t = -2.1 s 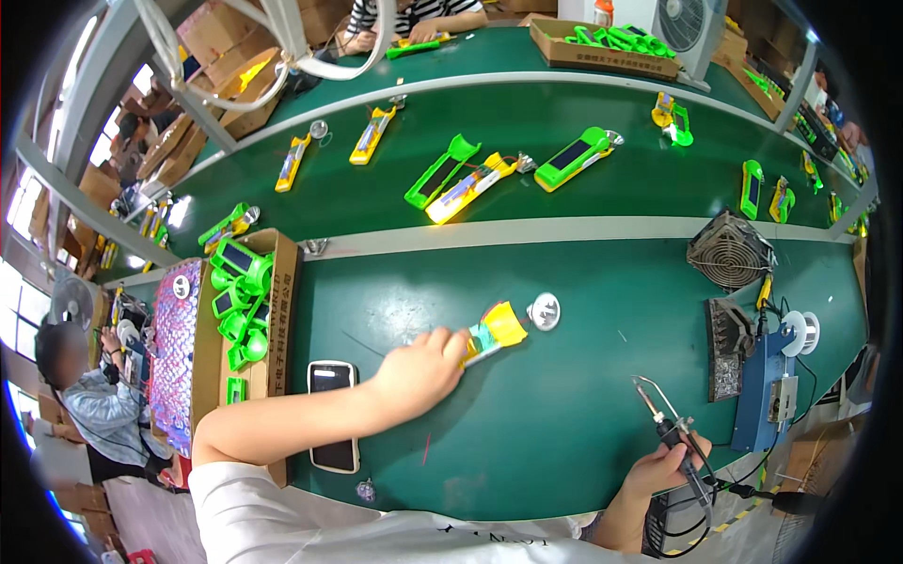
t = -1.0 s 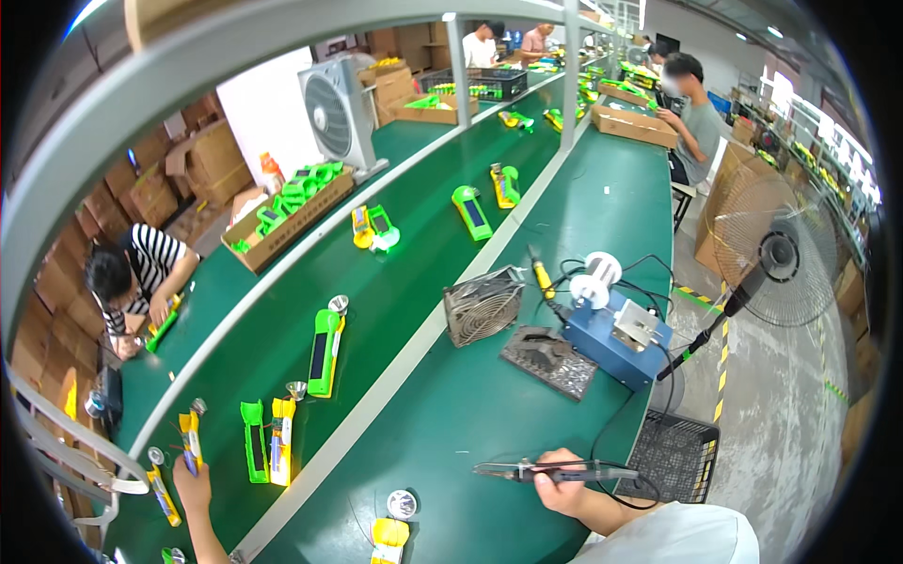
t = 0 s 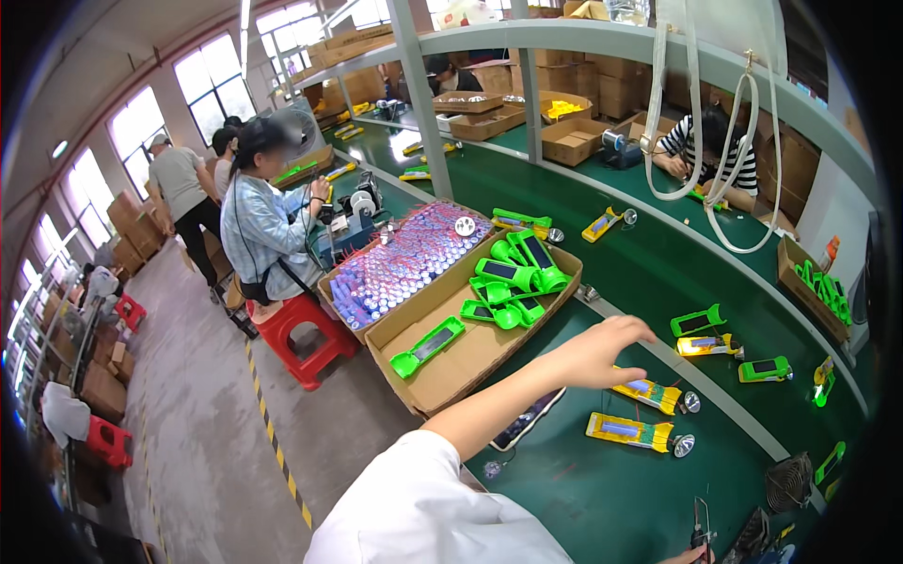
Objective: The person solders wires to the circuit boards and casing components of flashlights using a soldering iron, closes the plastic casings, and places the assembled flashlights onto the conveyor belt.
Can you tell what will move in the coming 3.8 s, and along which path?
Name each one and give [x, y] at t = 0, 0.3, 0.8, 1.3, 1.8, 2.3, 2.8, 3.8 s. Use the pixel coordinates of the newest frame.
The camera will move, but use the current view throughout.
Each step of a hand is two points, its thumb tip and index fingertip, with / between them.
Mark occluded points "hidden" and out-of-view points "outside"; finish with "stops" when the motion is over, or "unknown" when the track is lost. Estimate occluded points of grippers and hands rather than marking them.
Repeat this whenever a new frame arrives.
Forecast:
soldering iron with solder feed tube: [700, 540] [699, 540] [703, 533] [721, 505] [698, 497] [695, 497] [696, 490] [673, 492]
yellow flashlight body with circuit board: [631, 431] [631, 431] [631, 431] [631, 431] [636, 427] [636, 429] [632, 433] [621, 447]
left hand: [637, 380]/[650, 346] outside [527, 563]/[527, 539] [635, 458]/[642, 449] [619, 434]/[625, 423] [629, 425]/[635, 418] [626, 430]/[629, 426] [619, 437]/[621, 434]
right hand: [707, 546]/[704, 549] [706, 540]/[707, 543] [712, 538]/[706, 541] [723, 504]/[731, 499] [693, 496]/[709, 495] [690, 489]/[704, 487] [695, 486]/[701, 484] [672, 489]/[676, 486]

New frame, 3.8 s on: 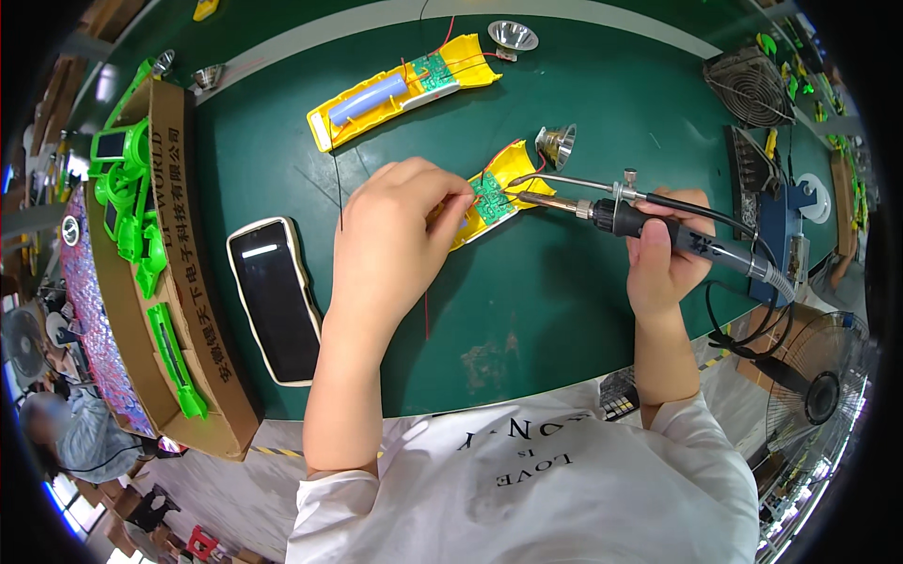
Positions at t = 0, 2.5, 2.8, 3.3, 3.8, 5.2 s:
soldering iron with solder feed tube: [643, 224] [631, 228] [643, 225] [640, 221] [663, 212] hidden
yellow flashlight body with circuit board: [477, 207] [477, 211] [477, 210] [477, 210] [457, 220] [482, 201]
left hand: [456, 199]/[454, 191] [457, 194]/[453, 189] [458, 193]/[454, 189] [457, 192]/[453, 186] [344, 200]/[334, 190] [470, 224]/[470, 219]
right hand: [636, 220]/[639, 208] [615, 232]/[625, 210] [631, 229]/[644, 206] [626, 223]/[634, 204] [666, 214]/[668, 196] unknown

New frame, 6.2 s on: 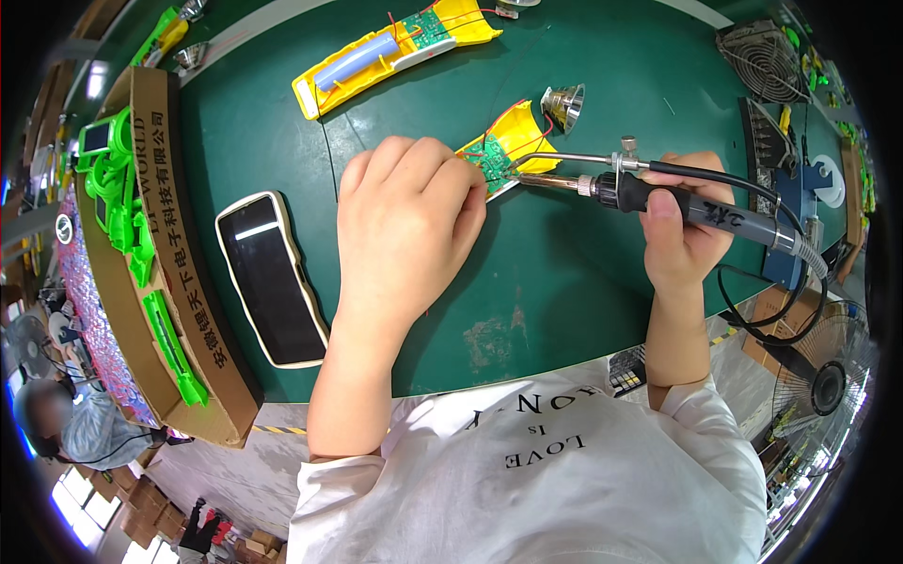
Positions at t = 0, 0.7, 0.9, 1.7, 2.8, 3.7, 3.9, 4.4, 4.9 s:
soldering iron with solder feed tube: [657, 197] [659, 197] [669, 195] [736, 205] [700, 193] [777, 343] [779, 335] [747, 306] [597, 225]
yellow flashlight body with circuit board: [477, 166] [477, 167] [477, 167] [497, 222] [437, 271] stops
green flashlight casing with solar panel: hidden hidden hidden hidden [139, 221] [449, 167] stops
left hand: [460, 189]/[464, 185] [464, 186]/[465, 183] [463, 185]/[464, 181] [512, 250]/[503, 200] [137, 260]/[130, 254] [581, 196]/[577, 174] [594, 232]/[594, 217] [414, 258]/[408, 239] [376, 234]/[376, 218]

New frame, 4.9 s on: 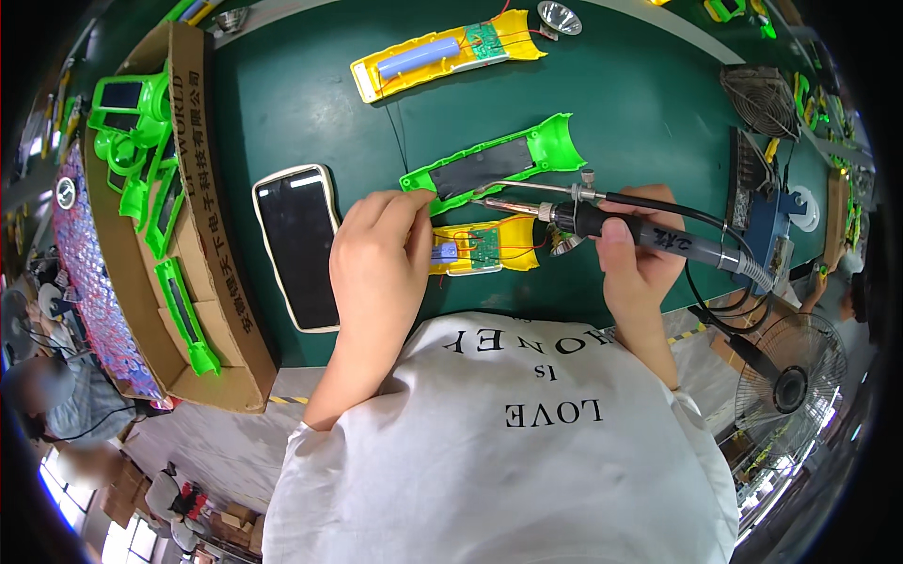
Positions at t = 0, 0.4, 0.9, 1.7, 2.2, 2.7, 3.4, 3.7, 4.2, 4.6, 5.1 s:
soldering iron with solder feed tube: [610, 226] [579, 203] [569, 199] [566, 200] [566, 202] [564, 204] [632, 144] [616, 121] [625, 157] [660, 192] [649, 238]
green flashlight casing with solar panel: [488, 165] [488, 165] [491, 164] [492, 165] [492, 164] [491, 166] [490, 169] [488, 171] [477, 189] [477, 189] [483, 183]
right hand: [595, 229]/[603, 208] [563, 200]/[571, 184] [546, 195]/[555, 184] [544, 200]/[553, 186] [545, 202]/[551, 189] [546, 205]/[551, 188] [639, 142]/[623, 134] [628, 112]/[609, 105] [631, 147]/[618, 141] [670, 186]/[660, 177] [626, 229]/[640, 214]

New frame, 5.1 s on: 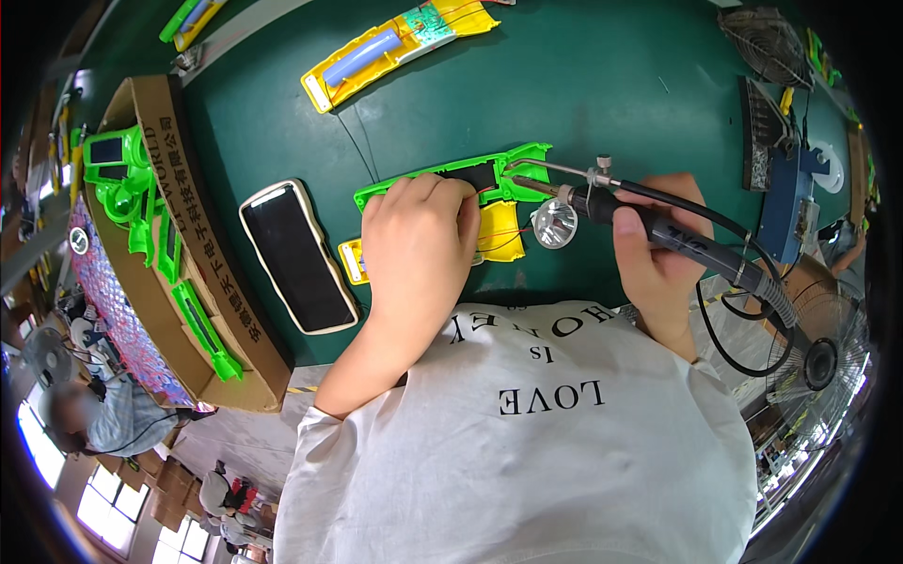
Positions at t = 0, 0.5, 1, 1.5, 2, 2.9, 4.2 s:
soldering iron with solder feed tube: [638, 220] [621, 225] [611, 223] stops
right hand: [610, 213]/[627, 193] [584, 218]/[597, 199] [578, 219]/[588, 206] stops

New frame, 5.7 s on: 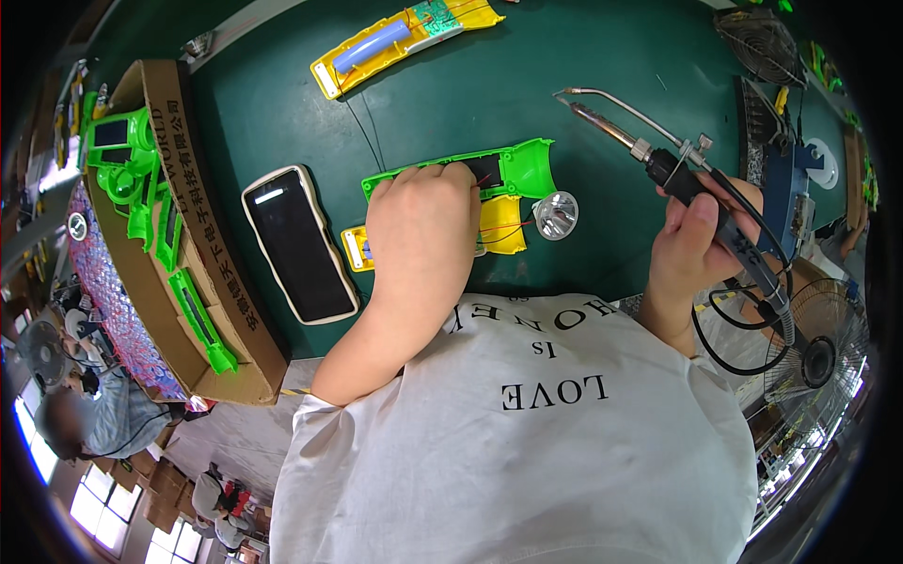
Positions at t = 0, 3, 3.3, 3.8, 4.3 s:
soldering iron with solder feed tube: [691, 195] [632, 211] [664, 195] [692, 204] [719, 252]
green flashlight casing with solar panel: [468, 168] [472, 169] [473, 166] [468, 174] [442, 176]
left hand: [463, 191]/[460, 189] [461, 190]/[459, 192] [461, 188]/[459, 191] [439, 177]/[439, 144] [402, 200]/[407, 177]
right hand: [695, 193]/[700, 177] [601, 203]/[613, 190] [645, 187]/[652, 178] [679, 195]/[689, 186] [708, 237]/[719, 233]

